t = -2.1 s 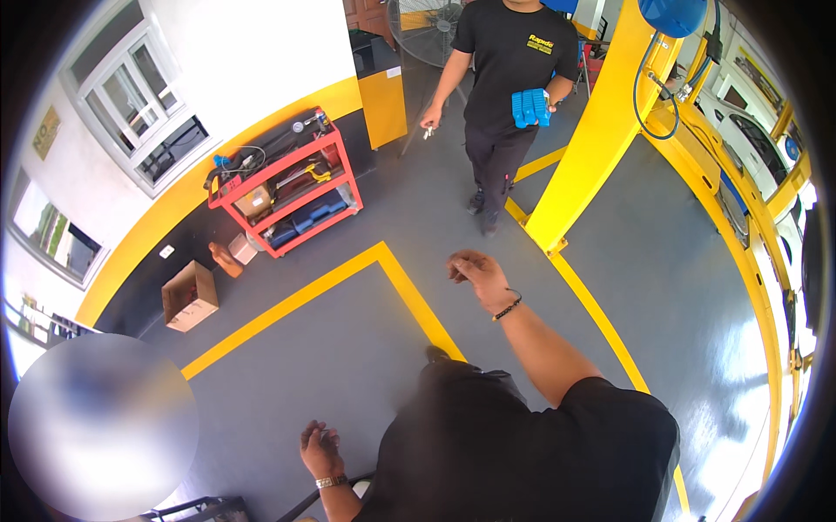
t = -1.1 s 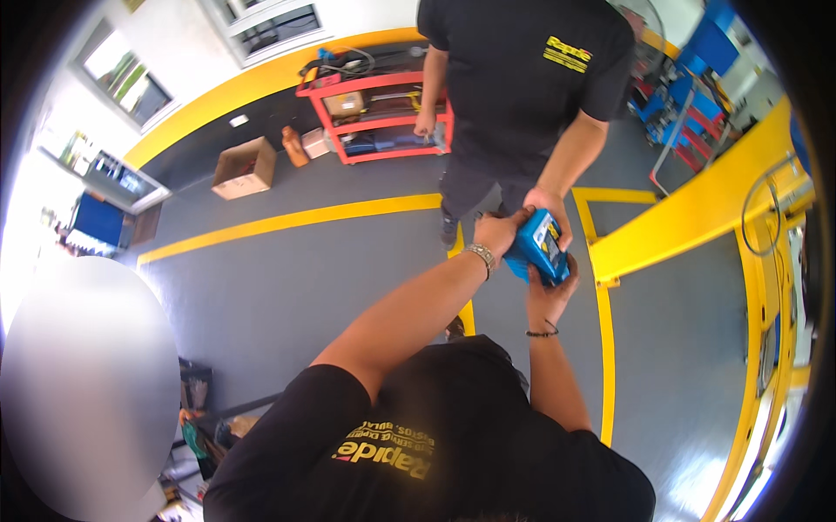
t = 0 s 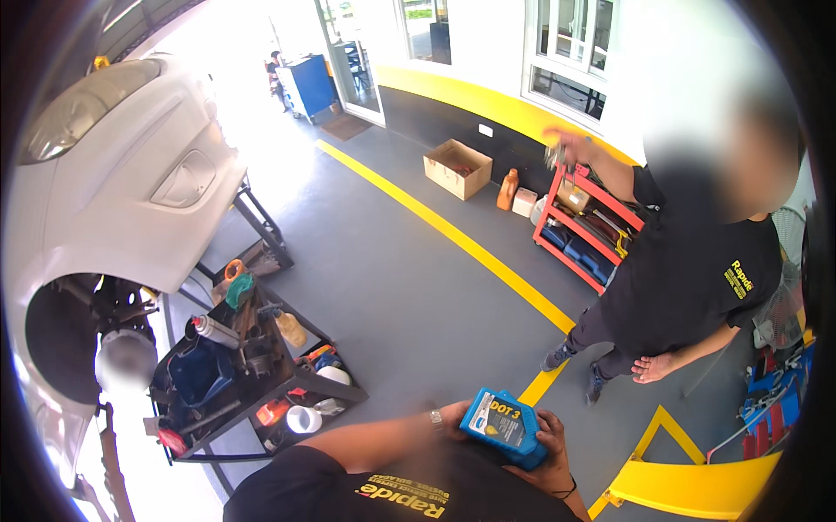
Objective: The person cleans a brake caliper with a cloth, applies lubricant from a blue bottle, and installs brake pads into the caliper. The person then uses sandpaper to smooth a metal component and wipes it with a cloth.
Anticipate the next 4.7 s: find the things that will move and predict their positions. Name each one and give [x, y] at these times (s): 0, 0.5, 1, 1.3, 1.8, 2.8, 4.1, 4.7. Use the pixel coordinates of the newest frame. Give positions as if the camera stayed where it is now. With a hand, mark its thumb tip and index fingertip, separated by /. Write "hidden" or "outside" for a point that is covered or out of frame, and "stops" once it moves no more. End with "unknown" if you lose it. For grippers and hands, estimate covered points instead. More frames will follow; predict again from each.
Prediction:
bunch of three blue brake fluid bottles: [504, 425] [534, 431] [548, 424] [552, 427] [510, 417] [429, 486] [153, 487] [97, 502]
black rubber seal ring: hidden hidden hidden hidden hidden [390, 462] [163, 520] hidden
left hand: [492, 400]/[508, 408] [502, 405]/[516, 408] [511, 346]/[530, 384] [517, 365]/[530, 390] [454, 399]/[482, 406] [425, 476]/[408, 445] [158, 508]/[168, 506] [113, 509]/[108, 512]
right hand: [506, 466]/[536, 433] [528, 465]/[554, 435] [518, 448]/[552, 425] [518, 447]/[551, 431] [497, 438]/[496, 414] [440, 488]/[415, 453] [175, 483]/[161, 469] [108, 500]/[94, 486]

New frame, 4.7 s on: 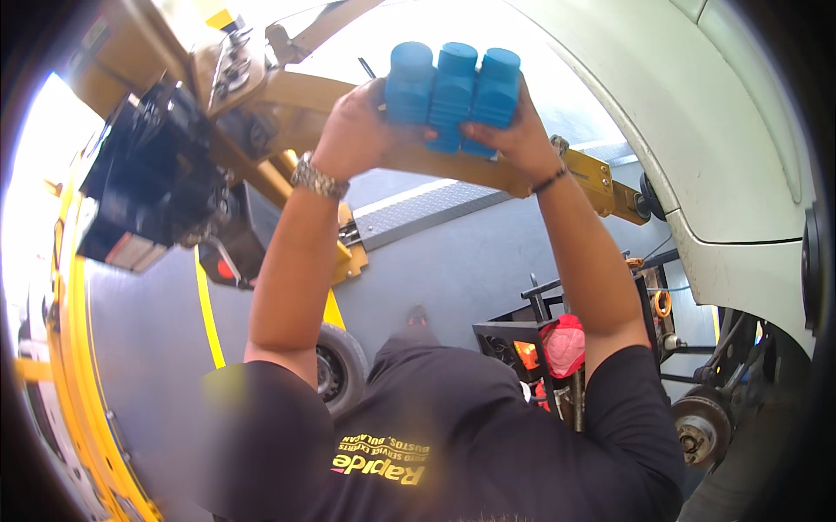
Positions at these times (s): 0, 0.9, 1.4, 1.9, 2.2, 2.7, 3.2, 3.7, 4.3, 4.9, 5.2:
black rubber seal ring: [367, 69] [386, 62] [351, 49] [522, 294] [543, 389] [575, 495] [559, 519] outside [571, 520] [579, 509] [583, 500]
gray metal brake caliper: [596, 495] [596, 495] [596, 495] [596, 495] [596, 495] [596, 495] [596, 495] [599, 488] [597, 487] [587, 489] [578, 491]
left hand: [432, 141]/[407, 99] [423, 116]/[407, 77] [381, 78]/[369, 52] [496, 306]/[517, 288] [536, 378]/[536, 375] [574, 489]/[578, 486] [558, 511]/[563, 512] [592, 492]/[598, 487] [584, 499]/[605, 484] [569, 502]/[592, 493] [564, 502]/[583, 493]
right hand: [460, 137]/[485, 73] [456, 128]/[475, 76] [479, 108]/[496, 56] [514, 313]/[516, 305] [552, 398]/[556, 396] [567, 511]/[568, 505] outside outside outside [573, 520]/[579, 518] [575, 514]/[581, 509]

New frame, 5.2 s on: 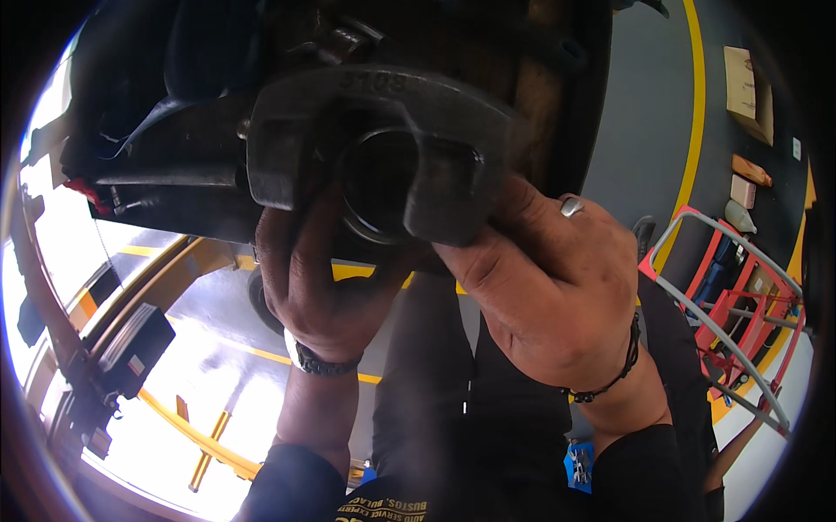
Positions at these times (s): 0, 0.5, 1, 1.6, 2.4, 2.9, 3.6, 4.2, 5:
black rubber seal ring: [392, 183] [398, 174] [408, 172] [418, 168] [421, 169] [430, 168] [434, 173] [423, 183] [421, 196]
gray metal brake caliper: [381, 159] [426, 128] [432, 123] [433, 128] [438, 137] [449, 138] [449, 140] [449, 142] [440, 151]
left hand: [408, 226]/[342, 172] [399, 221]/[346, 171] [394, 225]/[341, 168] [387, 230]/[343, 181] [403, 232]/[350, 176] [414, 232]/[353, 176] [410, 225]/[352, 172] [423, 231]/[352, 172] [381, 244]/[370, 205]
right hand: [481, 245]/[449, 219] [421, 241]/[422, 212] [422, 248]/[400, 200] [437, 268]/[401, 213] [438, 268]/[417, 202] [411, 263]/[405, 219] [414, 244]/[405, 210] [447, 250]/[425, 205] [436, 267]/[419, 234]

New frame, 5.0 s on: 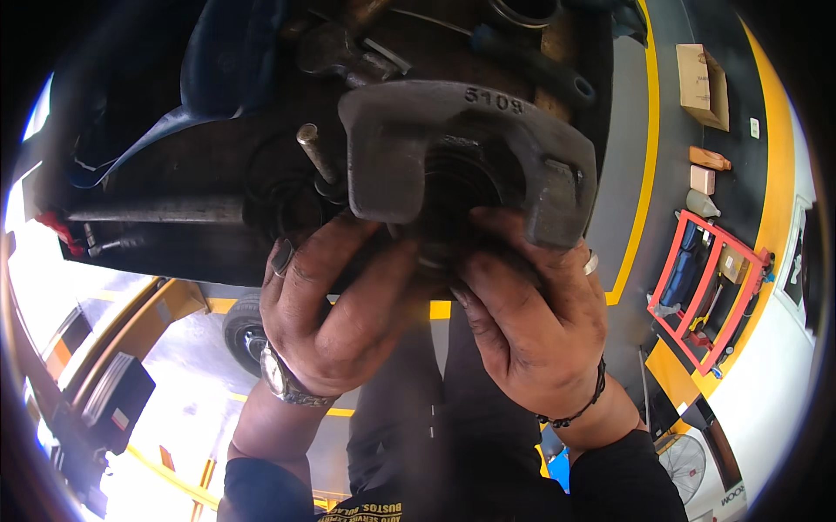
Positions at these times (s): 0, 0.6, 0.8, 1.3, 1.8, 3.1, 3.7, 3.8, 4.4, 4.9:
gray metal brake caliper: [462, 172] [449, 164] [452, 167] [452, 166] [464, 160] [475, 154] [469, 155] [468, 146] [465, 149] [451, 150]
left hand: [406, 267]/[408, 227] [383, 270]/[410, 223] [393, 273]/[419, 221] [397, 273]/[423, 223] [408, 267]/[435, 227] [406, 270]/[427, 235] [415, 268]/[437, 229] [416, 264]/[437, 226] [406, 250]/[428, 226] [397, 249]/[412, 229]
right hand: [469, 282]/[459, 252] [462, 272]/[453, 236] [470, 269]/[468, 229] [479, 276]/[471, 224] [484, 273]/[472, 226] [488, 271]/[478, 231] [481, 216]/[480, 162] [483, 203]/[483, 163] [483, 214]/[466, 183] [466, 226]/[459, 175]

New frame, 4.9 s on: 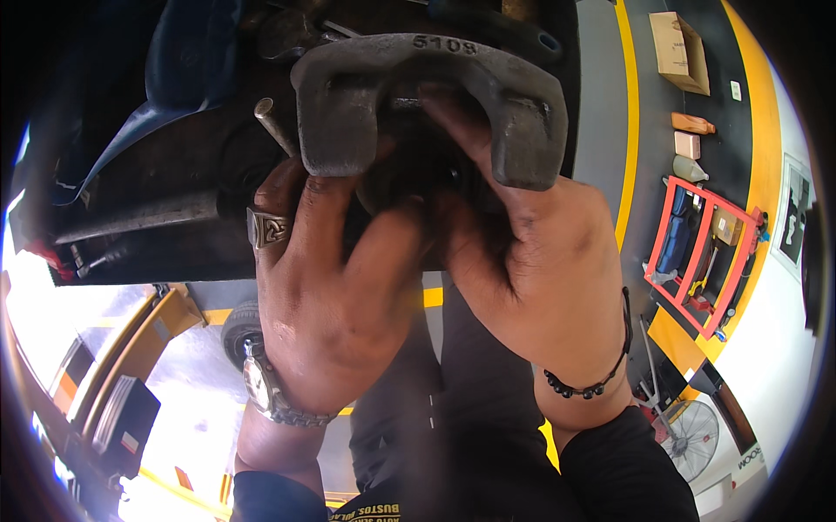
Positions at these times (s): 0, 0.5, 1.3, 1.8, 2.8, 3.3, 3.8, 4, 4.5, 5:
gray metal brake caliper: [426, 125] [426, 130] [427, 132] [437, 152] [433, 168] [496, 209] [467, 213] [441, 220] [480, 214] [481, 210]
left hand: [380, 235]/[393, 212] [380, 239]/[385, 234] [389, 250]/[390, 222] [394, 266]/[413, 240] [479, 309]/[419, 243] [491, 329]/[473, 249] [477, 300]/[487, 244] [474, 303]/[488, 248] [474, 315]/[472, 249] [468, 299]/[481, 254]
right hand: [450, 202]/[436, 148] [434, 225]/[442, 184] [433, 282]/[442, 199] [525, 211]/[525, 63] [473, 182]/[377, 47] [519, 211]/[480, 86] [469, 227]/[406, 64] [450, 231]/[384, 67] [510, 204]/[450, 79] [496, 211]/[445, 63]

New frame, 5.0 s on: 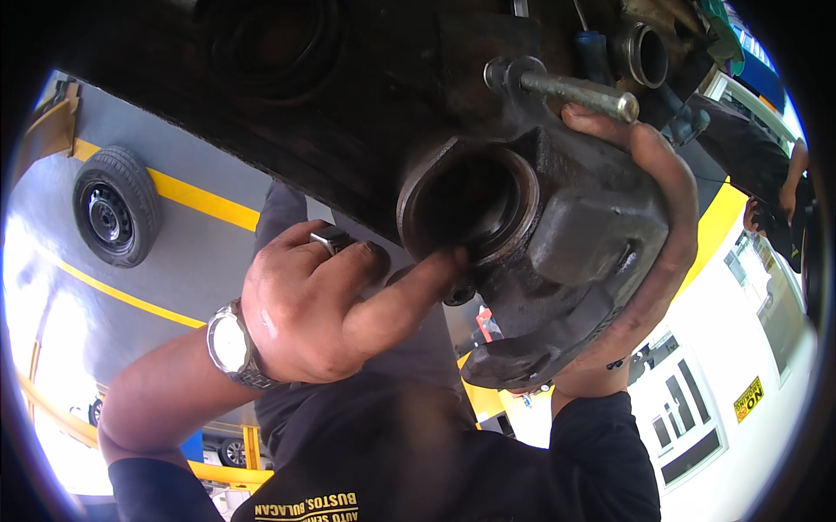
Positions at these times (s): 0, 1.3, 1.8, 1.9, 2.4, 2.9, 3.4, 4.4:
gray metal brake caliper: [533, 235] [511, 235] [516, 231] [518, 229] [515, 229] [524, 231] [526, 233] [533, 232]
left hand: [384, 278]/[442, 249] [360, 288]/[397, 278] [381, 293]/[436, 251] [382, 292]/[439, 247] [381, 304]/[425, 258] [405, 306]/[450, 257] [410, 313]/[442, 233] [418, 306]/[439, 234]
right hand: [545, 246]/[618, 113] [493, 229]/[611, 107] [464, 249]/[616, 119] [476, 233]/[618, 121] [467, 245]/[615, 113] [487, 235]/[620, 118] [505, 224]/[613, 119] [514, 211]/[615, 128]

